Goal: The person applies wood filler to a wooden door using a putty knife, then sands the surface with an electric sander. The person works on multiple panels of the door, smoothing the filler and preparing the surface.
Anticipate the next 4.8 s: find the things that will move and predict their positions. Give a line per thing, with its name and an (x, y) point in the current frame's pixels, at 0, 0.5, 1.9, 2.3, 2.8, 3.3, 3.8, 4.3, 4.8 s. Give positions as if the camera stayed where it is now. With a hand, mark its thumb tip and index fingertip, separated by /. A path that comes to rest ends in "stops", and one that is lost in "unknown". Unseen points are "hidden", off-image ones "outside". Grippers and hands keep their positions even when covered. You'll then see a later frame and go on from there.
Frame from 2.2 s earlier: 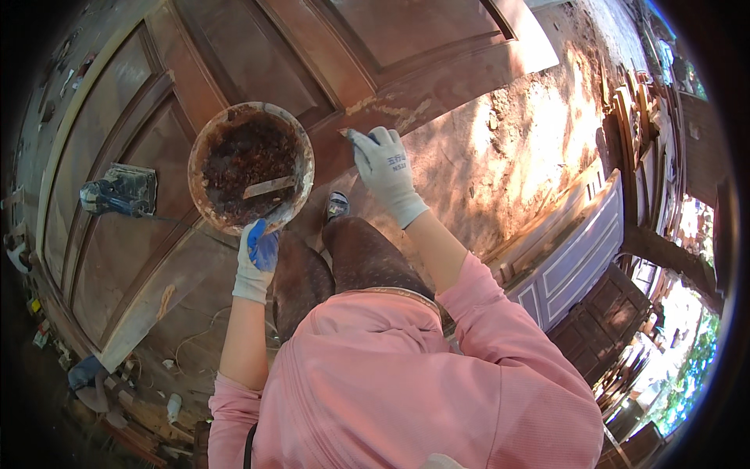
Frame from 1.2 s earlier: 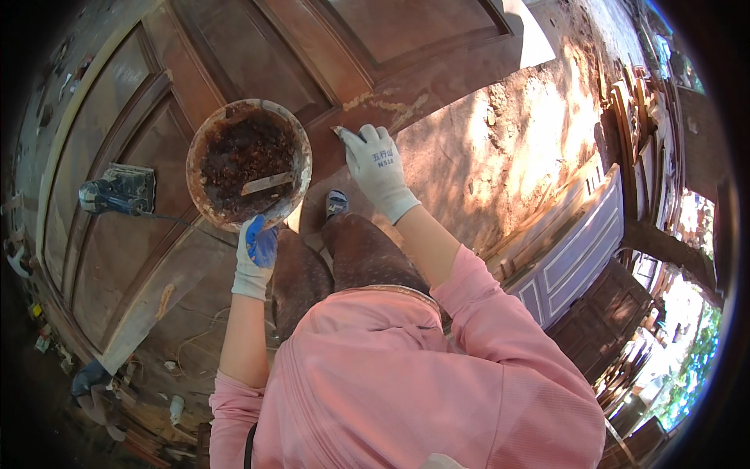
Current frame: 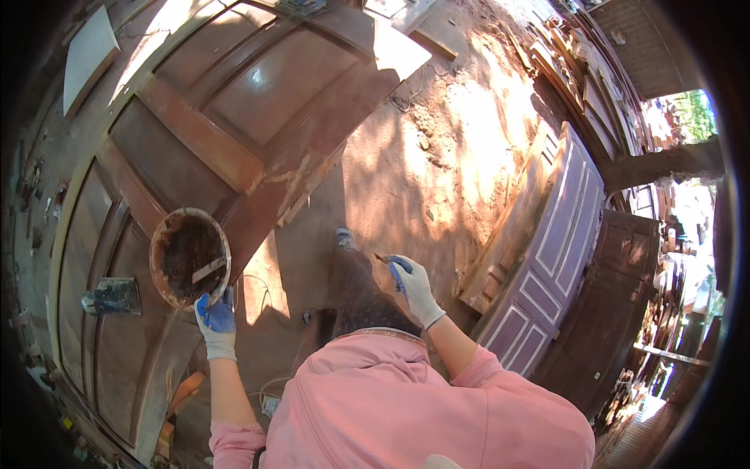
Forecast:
round bowl of brown wood filler: (190, 258) (191, 278) (305, 210) (277, 182) (253, 136) (235, 159) (227, 152) (220, 150) (189, 176)
small putty knife: (386, 259) (412, 160) (300, 144) (353, 84) (248, 89) (221, 125) (210, 123) (210, 123) (193, 144)
left hand: (204, 297)/(204, 281) (210, 312)/(213, 293) (338, 257)/(331, 247) (294, 235)/(284, 225) (249, 184)/(236, 184) (234, 205)/(219, 201) (229, 200)/(211, 199) (226, 198)/(208, 201) (201, 225)/(188, 223)
right hand: (391, 263)/(386, 257) (418, 164)/(410, 163) (322, 144)/(304, 141) (366, 95)/(351, 86) (272, 94)/(262, 87) (239, 126)/(230, 120) (258, 88)/(258, 75) (245, 112)/(244, 100) (196, 139)/(192, 132)

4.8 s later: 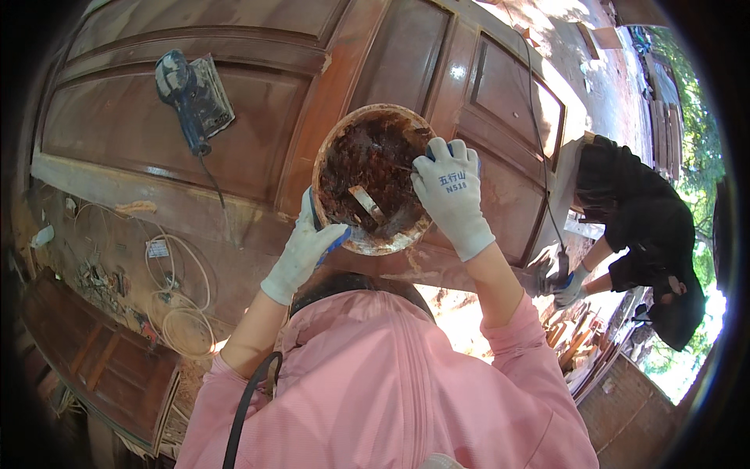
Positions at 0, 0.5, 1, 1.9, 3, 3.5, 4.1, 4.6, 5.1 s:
round bowl of brown wood filler: (377, 179) (375, 201) (370, 198) (103, 159) (130, 143) (131, 144) (132, 145) (131, 141) (137, 144)
small putty knife: (410, 170) (401, 172) (387, 169) (259, 41) (259, 52) (255, 41) (269, 51) (325, 48) (372, 116)
left hand: (341, 228)/(327, 185) (349, 265)/(342, 234) (348, 269)/(329, 229) (111, 223)/(113, 203) (130, 190)/(135, 171) (133, 192)/(139, 172) (134, 193)/(139, 174) (134, 190)/(139, 173) (142, 195)/(148, 179)
right hand: (417, 173)/(421, 163) (402, 177)/(402, 172) (391, 177)/(390, 165) (266, 42)/(270, 38) (272, 56)/(269, 53) (266, 42)/(264, 39) (285, 53)/(277, 50) (334, 45)/(331, 48) (378, 114)/(369, 111)

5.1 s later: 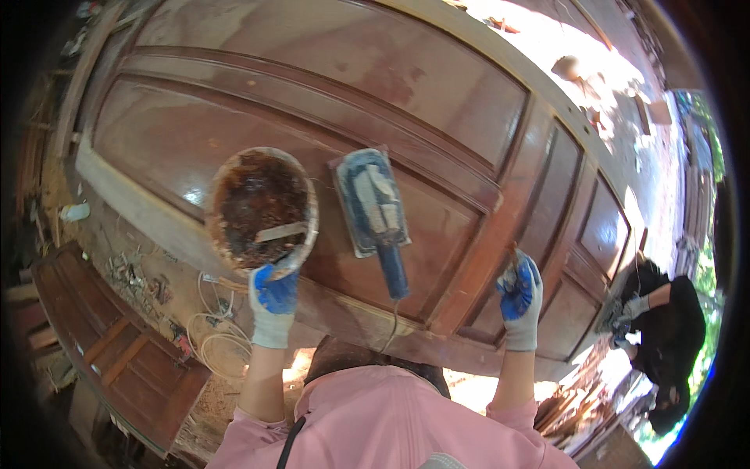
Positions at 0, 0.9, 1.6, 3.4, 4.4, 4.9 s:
round bowl of brown wood filler: (262, 213) (297, 288) (288, 299) (149, 135) stops
small putty knife: (516, 257) (324, 289) (397, 286) (240, 204) (225, 118) (226, 117)
left hand: (262, 270)/(269, 251) (317, 348)/(312, 336) (309, 359)/(302, 342) (233, 166)/(232, 134) (203, 192)/(204, 171) (201, 186)/(202, 168)
right hand: (523, 261)/(513, 250) (342, 299)/(334, 284) (411, 294)/(397, 285) (240, 203)/(249, 205) (224, 121)/(231, 119) (228, 124)/(231, 118)

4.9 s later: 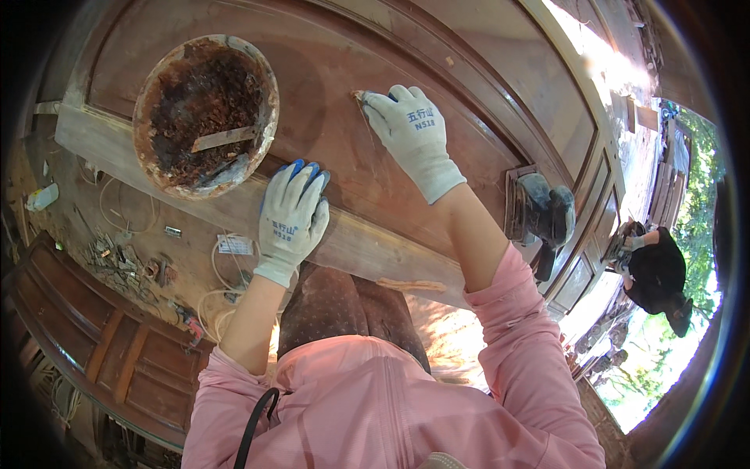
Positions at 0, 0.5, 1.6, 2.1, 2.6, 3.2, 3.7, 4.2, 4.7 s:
small putty knife: (361, 96) (363, 105) (380, 147) (409, 153) hidden hidden hidden hidden hidden
blue electric sander: (541, 212) (541, 212) (541, 212) (541, 212) (541, 212) (541, 212) (541, 212) (532, 232) (512, 210)
left hand: (321, 201)/(323, 175) (318, 202)/(323, 175) (317, 201)/(322, 175) (318, 200)/(323, 175) (323, 210)/(317, 187) (323, 202)/(324, 177) (327, 195)/(319, 176) (297, 190)/(290, 168) (223, 149)/(235, 136)
right hand: (370, 111)/(367, 100) (376, 123)/(371, 112) (391, 166)/(388, 157) (412, 167)/(407, 154) (254, 129)/(253, 119) (377, 143)/(378, 128) (251, 124)/(240, 109) (523, 197)/(525, 200) (503, 220)/(506, 203)

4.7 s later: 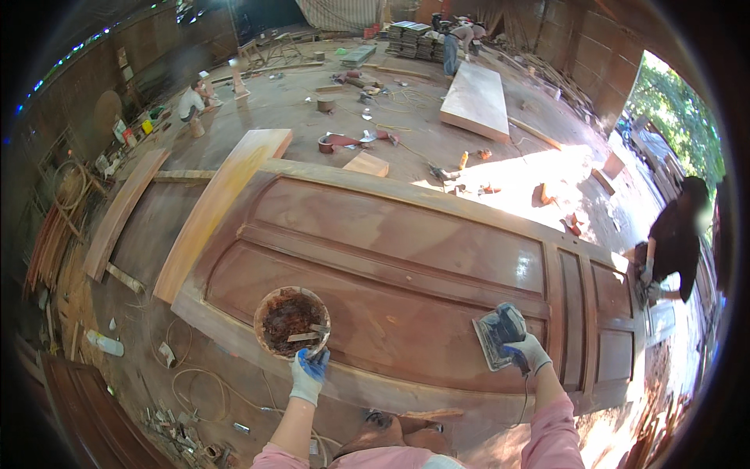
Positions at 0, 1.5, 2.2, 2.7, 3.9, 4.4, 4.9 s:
round bowl of brown wood filler: (292, 324) outside (350, 451) (333, 451) outside stops
blue electric sander: (502, 335) (558, 410) (522, 399) (596, 385) hidden (483, 406) (515, 402)
left hand: (301, 348)/(308, 342) outside (348, 463)/(352, 459) (340, 462)/(340, 458) outside outside/(356, 463) (555, 404)/(551, 399)
right hand: (502, 347)/(503, 337) (560, 424)/(564, 410) (536, 416)/(537, 404) (590, 409)/(590, 408) (577, 364)/(582, 367) (501, 418)/(502, 405) (533, 409)/(533, 393)

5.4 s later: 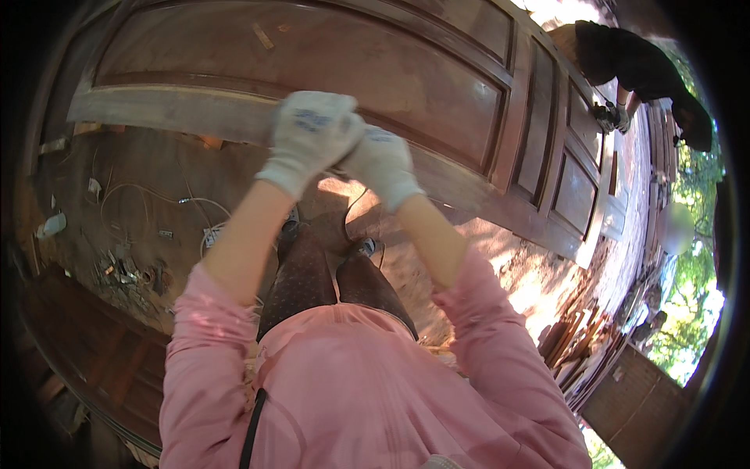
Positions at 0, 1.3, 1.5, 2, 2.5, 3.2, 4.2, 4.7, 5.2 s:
blue electric sander: (328, 147) (407, 167) (329, 142) (292, 131) (455, 195) (292, 144) (414, 180) (253, 138) (442, 191)
left hand: (353, 116)/(346, 112) (467, 183)/(458, 177) (371, 141)/(365, 136) (289, 142)/(293, 121) (508, 228)/(501, 215) (291, 161)/(299, 137) (471, 206)/(462, 197) (234, 142)/(242, 125) (495, 217)/(489, 210)
right hand: (332, 152)/(348, 139) (441, 199)/(445, 194) (358, 166)/(359, 159) (297, 152)/(300, 136) (477, 236)/(479, 230) (303, 179)/(310, 151) (445, 226)/(450, 217) (252, 167)/(254, 146) (467, 240)/(471, 225)

